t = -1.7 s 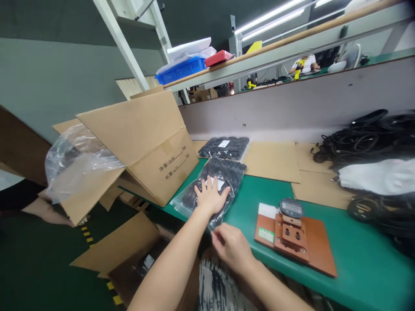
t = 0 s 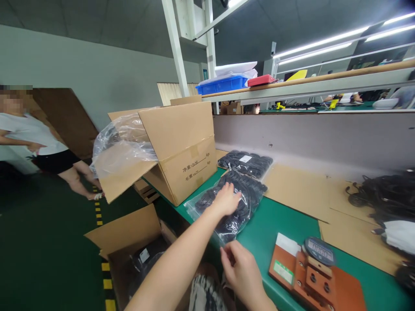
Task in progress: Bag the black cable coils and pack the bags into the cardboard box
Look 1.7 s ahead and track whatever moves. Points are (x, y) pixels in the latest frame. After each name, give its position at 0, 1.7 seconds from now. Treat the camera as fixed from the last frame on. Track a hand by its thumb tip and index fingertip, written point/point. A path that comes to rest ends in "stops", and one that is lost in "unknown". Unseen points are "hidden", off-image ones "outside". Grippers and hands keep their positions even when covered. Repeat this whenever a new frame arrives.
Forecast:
right hand: (224, 251)/(225, 260) (198, 210)/(198, 216)

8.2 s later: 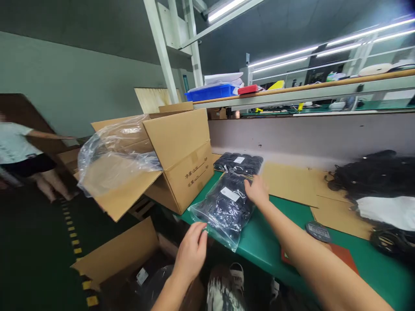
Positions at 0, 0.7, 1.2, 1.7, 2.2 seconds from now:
left hand: (205, 229)/(208, 221) (189, 220)/(195, 225) (193, 211)/(197, 221) (192, 212)/(195, 218) (191, 209)/(194, 211)
right hand: (243, 181)/(249, 176) (207, 213)/(210, 202) (198, 220)/(200, 214) unknown

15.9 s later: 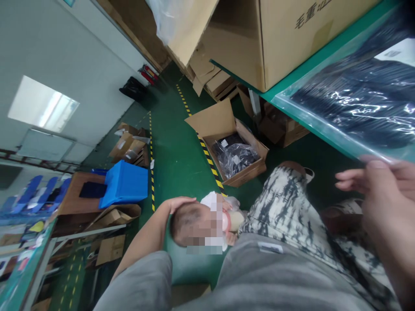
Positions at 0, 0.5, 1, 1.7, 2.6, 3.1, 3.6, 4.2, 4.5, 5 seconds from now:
clear zip bag of black cable coils: (376, 86) outside outside outside outside outside (408, 62) (371, 81) (374, 80) (368, 83)
right hand: (368, 162)/(355, 158) (371, 160)/(358, 157) (373, 160)/(360, 156) (372, 156)/(356, 157) (396, 142)/(356, 149) (390, 139)/(357, 152) (396, 137)/(351, 152) unknown

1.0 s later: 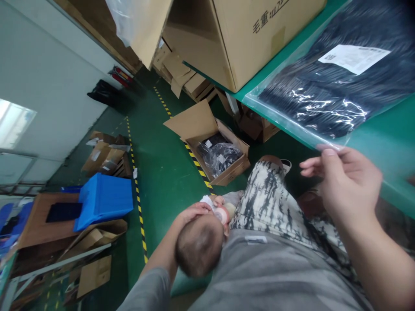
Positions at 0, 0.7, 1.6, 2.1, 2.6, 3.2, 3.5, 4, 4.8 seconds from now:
clear zip bag of black cable coils: (344, 73) (360, 64) (363, 55) (345, 65) (341, 66) (319, 81) (322, 81) (318, 83) (311, 89)
left hand: (211, 214)/(212, 211) (208, 196)/(207, 195) (286, 64)/(284, 44) (369, 23)/(347, 5) outside (395, 12)/(362, 1) (397, 11)/(363, 2) (402, 7)/(365, 2) (372, 18)/(360, 4)
right hand: (324, 150)/(316, 147) (324, 147)/(313, 148) (337, 133)/(312, 142) (332, 131)/(313, 144) (336, 129)/(309, 145) outside outside outside outside

